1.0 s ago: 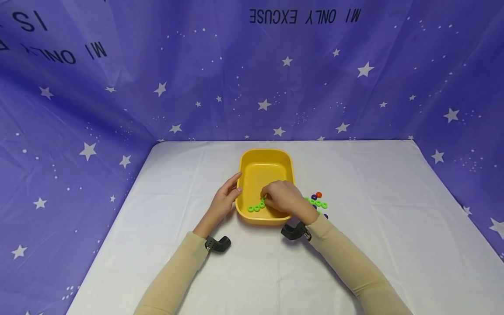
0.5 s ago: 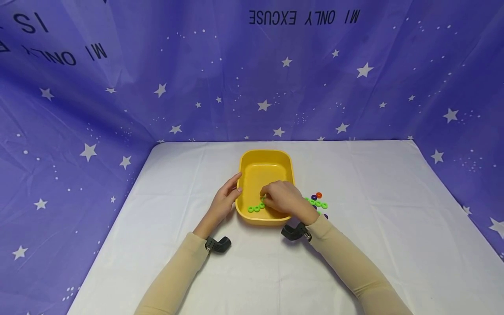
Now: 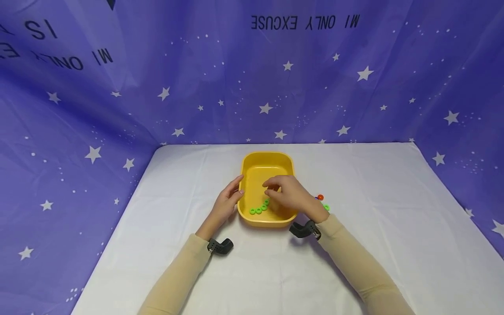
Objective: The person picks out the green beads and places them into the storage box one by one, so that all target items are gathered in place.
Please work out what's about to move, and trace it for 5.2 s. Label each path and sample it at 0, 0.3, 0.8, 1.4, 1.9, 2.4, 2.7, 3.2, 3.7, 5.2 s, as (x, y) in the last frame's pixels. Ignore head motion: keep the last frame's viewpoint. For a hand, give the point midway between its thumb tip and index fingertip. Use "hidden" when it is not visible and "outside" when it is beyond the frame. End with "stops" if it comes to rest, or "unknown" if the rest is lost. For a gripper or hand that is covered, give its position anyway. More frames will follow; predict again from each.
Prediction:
green ring bead: (327, 207) (327, 207) (327, 207) (327, 207) (327, 207) (327, 207) (326, 206) (325, 203) (326, 203) (267, 192)
right hand: (265, 190) (291, 179) (314, 189) (316, 196) (319, 196) (322, 199) (324, 204) (324, 205) (324, 205) (264, 194)

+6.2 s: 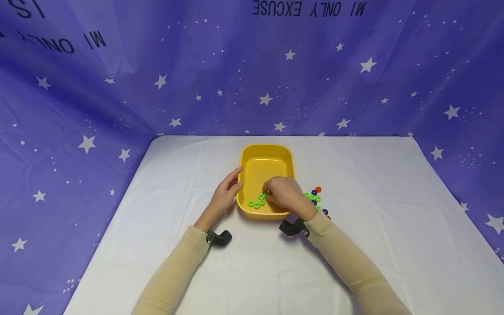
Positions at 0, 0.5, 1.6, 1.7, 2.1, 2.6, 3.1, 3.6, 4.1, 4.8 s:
green ring bead: (319, 199) (319, 199) (319, 199) (319, 199) (319, 199) (319, 199) (319, 198) (318, 198) (319, 194) (293, 177)
right hand: (264, 195) (264, 198) (290, 177) (298, 178) (316, 189) (319, 198) (317, 201) (317, 200) (318, 196) (291, 178)

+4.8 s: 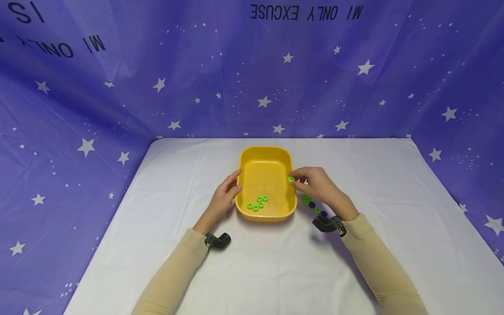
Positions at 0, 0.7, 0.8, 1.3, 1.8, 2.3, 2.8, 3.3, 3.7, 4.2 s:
green ring bead: (291, 179) (262, 186) (261, 188) (261, 191) stops
right hand: (290, 180) (260, 189) (258, 190) (259, 192) (260, 193) (260, 194) (260, 191) (274, 176) (304, 178) (311, 195)

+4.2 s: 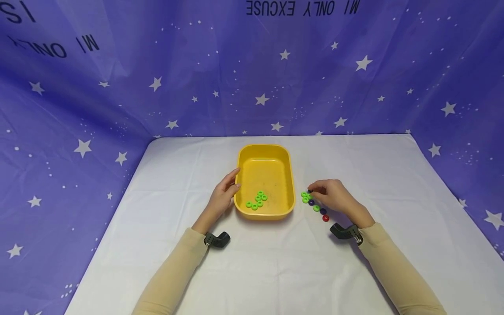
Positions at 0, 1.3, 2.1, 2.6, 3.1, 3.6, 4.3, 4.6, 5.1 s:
green ring bead: (310, 197) (310, 195) (308, 187) (291, 175) (272, 178) (260, 182) (261, 187) (262, 188) (263, 191)
right hand: (310, 193) (309, 198) (308, 189) (290, 177) (270, 179) (257, 183) (259, 188) (261, 188) (263, 190)

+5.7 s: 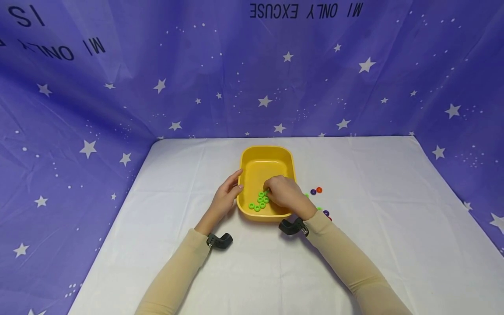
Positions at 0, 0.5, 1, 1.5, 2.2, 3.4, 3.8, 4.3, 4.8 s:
right hand: (266, 192) (265, 190) (265, 191) (262, 182) (309, 185) (317, 212) stops

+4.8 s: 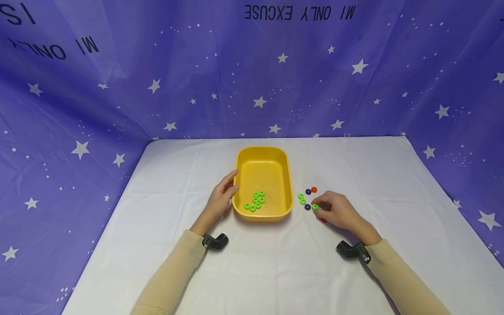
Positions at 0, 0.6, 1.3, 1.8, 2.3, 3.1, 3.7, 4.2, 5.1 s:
green ring bead: (314, 207) (316, 204) (298, 180) (272, 176) (263, 183) (265, 189) (264, 194) stops
right hand: (314, 210) (315, 206) (296, 181) (271, 178) (260, 185) (266, 190) (266, 196) (265, 196) (266, 185)

